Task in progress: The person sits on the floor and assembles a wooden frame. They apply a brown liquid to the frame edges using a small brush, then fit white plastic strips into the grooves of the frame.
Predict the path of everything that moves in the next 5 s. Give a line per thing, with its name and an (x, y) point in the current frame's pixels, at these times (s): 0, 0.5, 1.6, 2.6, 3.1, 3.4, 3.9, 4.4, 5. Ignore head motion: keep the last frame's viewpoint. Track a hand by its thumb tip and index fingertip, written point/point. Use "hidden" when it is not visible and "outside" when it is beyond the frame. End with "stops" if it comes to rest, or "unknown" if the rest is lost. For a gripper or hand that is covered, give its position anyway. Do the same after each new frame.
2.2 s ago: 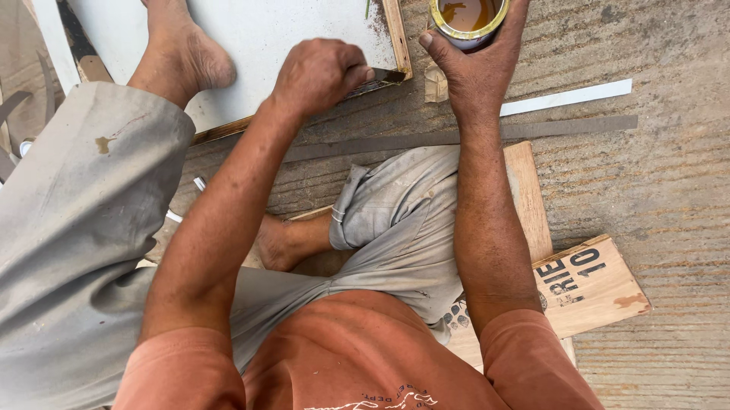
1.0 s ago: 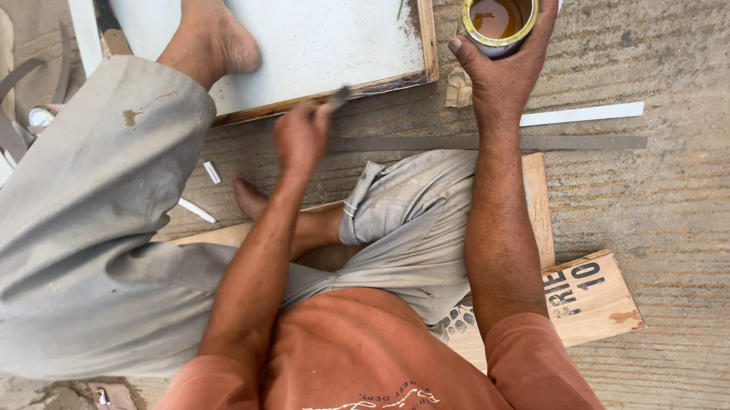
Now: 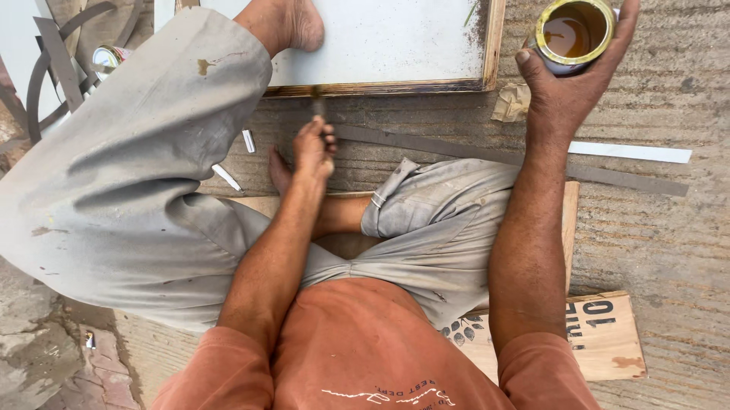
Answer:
small open glue tin with yellow rim: (574, 34) (574, 25) (493, 48) (676, 183) (637, 271) (639, 259) (627, 263) stops
short dark glue spreader: (318, 102) (317, 98) (495, 41) (678, 176) (641, 272) (639, 258) (631, 261) stops
wooden frame with white panel: (354, 34) (354, 34) (354, 34) (354, 34) (354, 34) (354, 34) (354, 34) (354, 34) (313, 9)
left hand: (321, 113)/(328, 113) (313, 105)/(318, 105) (466, 51)/(452, 49) (205, 126)/(169, 95) outside outside (122, 86)/(110, 67) (230, 98)/(218, 84) (404, 116)/(399, 113)
right hand: (519, 66)/(623, 18) (512, 46)/outside (455, 81)/outside (629, 158)/outside (627, 221)/outside (618, 217)/(721, 270) (595, 241)/(635, 259) (592, 247)/(629, 239) (523, 83)/(509, 85)

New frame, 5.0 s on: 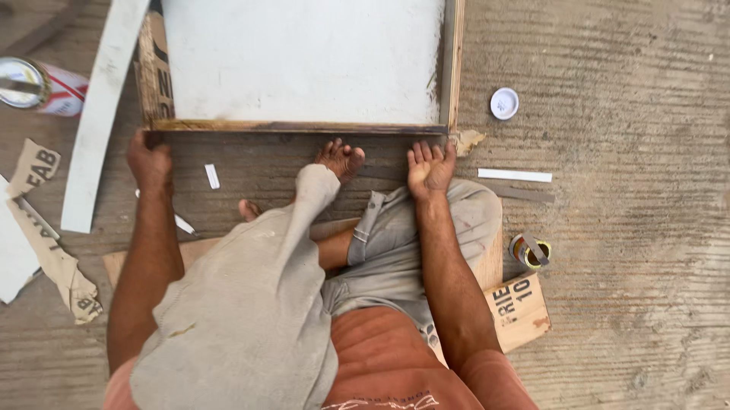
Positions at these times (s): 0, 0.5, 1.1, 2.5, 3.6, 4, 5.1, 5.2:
wooden frame with white panel: (302, 57) (304, 50) (313, 37) (319, 66) (416, 26) stops
long white plastic strip: (109, 74) (109, 74) (109, 74) (109, 74) (109, 74) (109, 74) (264, 16) (228, 15)
left hand: (368, 154)/(353, 152) (305, 142)/(303, 137) (141, 105)/(148, 100) (190, 116)/(158, 105) (274, 144)/(258, 135) (214, 186)/(205, 174) (191, 133)/(183, 125) (182, 121)/(176, 115)
right hand: (458, 132)/(436, 134) (466, 135)/(439, 128) (465, 134)/(433, 132) (474, 152)/(449, 136) (484, 126)/(492, 112) (402, 151)/(415, 123) (403, 166)/(407, 142) (403, 168)/(405, 144)

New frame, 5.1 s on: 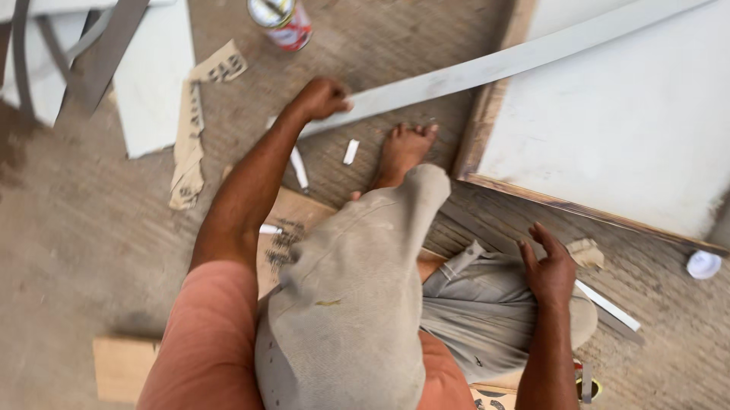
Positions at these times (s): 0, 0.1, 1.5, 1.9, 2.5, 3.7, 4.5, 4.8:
long white plastic strip: (513, 60) (496, 47) (374, 81) (311, 120) (288, 96) (477, 109) (466, 121) (466, 121)
left hand: (356, 108)/(353, 97) (360, 96)/(357, 87) (259, 158)/(264, 142) (398, 151)/(401, 133) (419, 151)/(412, 140) (468, 151)/(461, 138) (459, 157)/(453, 147) (458, 156)/(451, 148)
right hand: (521, 243)/(537, 225) (518, 244)/(532, 224) (494, 194)/(509, 169) (511, 100)/(515, 55) (498, 97)/(492, 70) (493, 121)/(497, 107) (481, 136)/(499, 112) (482, 136)/(499, 110)

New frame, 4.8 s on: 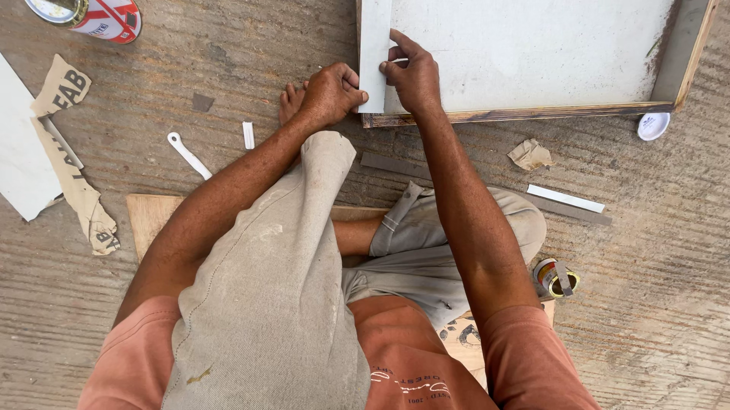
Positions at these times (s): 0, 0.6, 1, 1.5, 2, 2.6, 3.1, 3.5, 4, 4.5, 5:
long white plastic strip: (374, 46) (371, 30) (365, 53) (369, 55) (369, 55) (370, 48) (378, 41) (387, 28) (388, 33) outside (405, 20)
left hand: (367, 91)/(357, 84) (365, 60)/(354, 54) (366, 96)/(356, 90) (367, 97)/(356, 89) (368, 97)/(357, 89) (369, 98)/(359, 86) (374, 95)/(364, 84) (383, 97)/(372, 82) (381, 95)/(372, 84) (371, 123)/(354, 102) (368, 122)/(361, 107)
right hand: (380, 60)/(389, 23) (379, 16)/outside (375, 57)/(392, 7) (379, 64)/(392, 23) (377, 77)/(389, 39) (370, 57)/(388, 25) (384, 54)/(394, 20) (391, 51)/(398, 25) (394, 53)/(402, 27) (395, 69)/(398, 45) (426, 79)/(423, 56)

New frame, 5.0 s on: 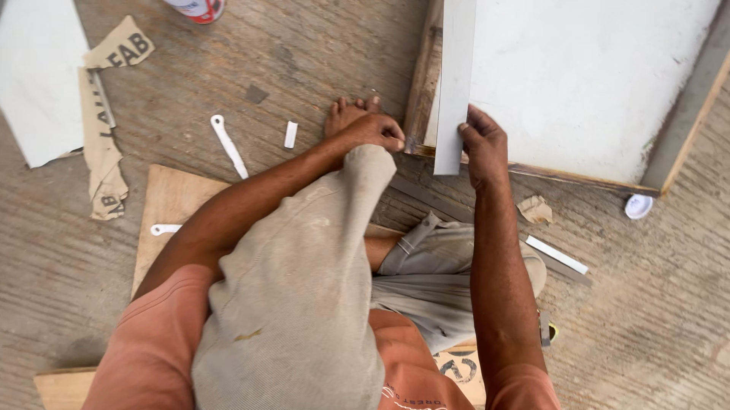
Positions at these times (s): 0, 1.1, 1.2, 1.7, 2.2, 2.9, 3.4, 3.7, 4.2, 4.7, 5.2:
long white plastic strip: (456, 74) (367, 62) (368, 63) (388, 76) (384, 62) (399, 74) (398, 65) (384, 45) (286, 18) stops
short white plastic strip piece: hidden hidden hidden hidden hidden hidden hidden (441, 176) (423, 96) (418, 103) (415, 107)
left hand: (403, 151)/(398, 137) (374, 85)/(376, 80) (377, 95)/(377, 87) (394, 74)/(384, 71) (400, 158)/(404, 145) (419, 161)/(426, 147) (421, 186)/(423, 183) (392, 171)/(389, 165) (409, 125)/(398, 118) (407, 125)/(400, 122) (404, 129)/(396, 125)
right hand: (463, 127)/(464, 107) (417, 181)/(413, 164) (416, 181)/(412, 166) (406, 174)/(402, 167) (415, 168)/(415, 160) (421, 167)/(422, 164) (417, 181)/(416, 183) (446, 164)/(439, 165) (434, 67)/(435, 54) (420, 109)/(438, 84) (418, 121)/(434, 95)

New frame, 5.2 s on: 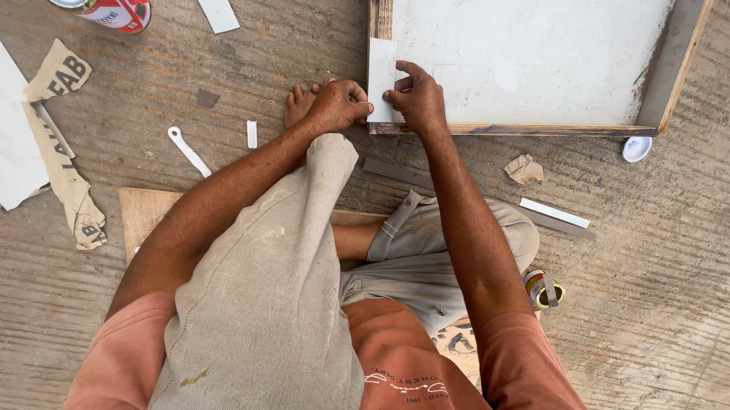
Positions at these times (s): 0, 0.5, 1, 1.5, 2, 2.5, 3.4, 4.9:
left hand: (373, 106)/(364, 103) (372, 104)/(365, 100) (373, 105)/(365, 101) (371, 106)/(364, 100) (370, 106)/(363, 100) (376, 70)/(372, 58) (378, 67)/(375, 56) (372, 95)/(365, 95)

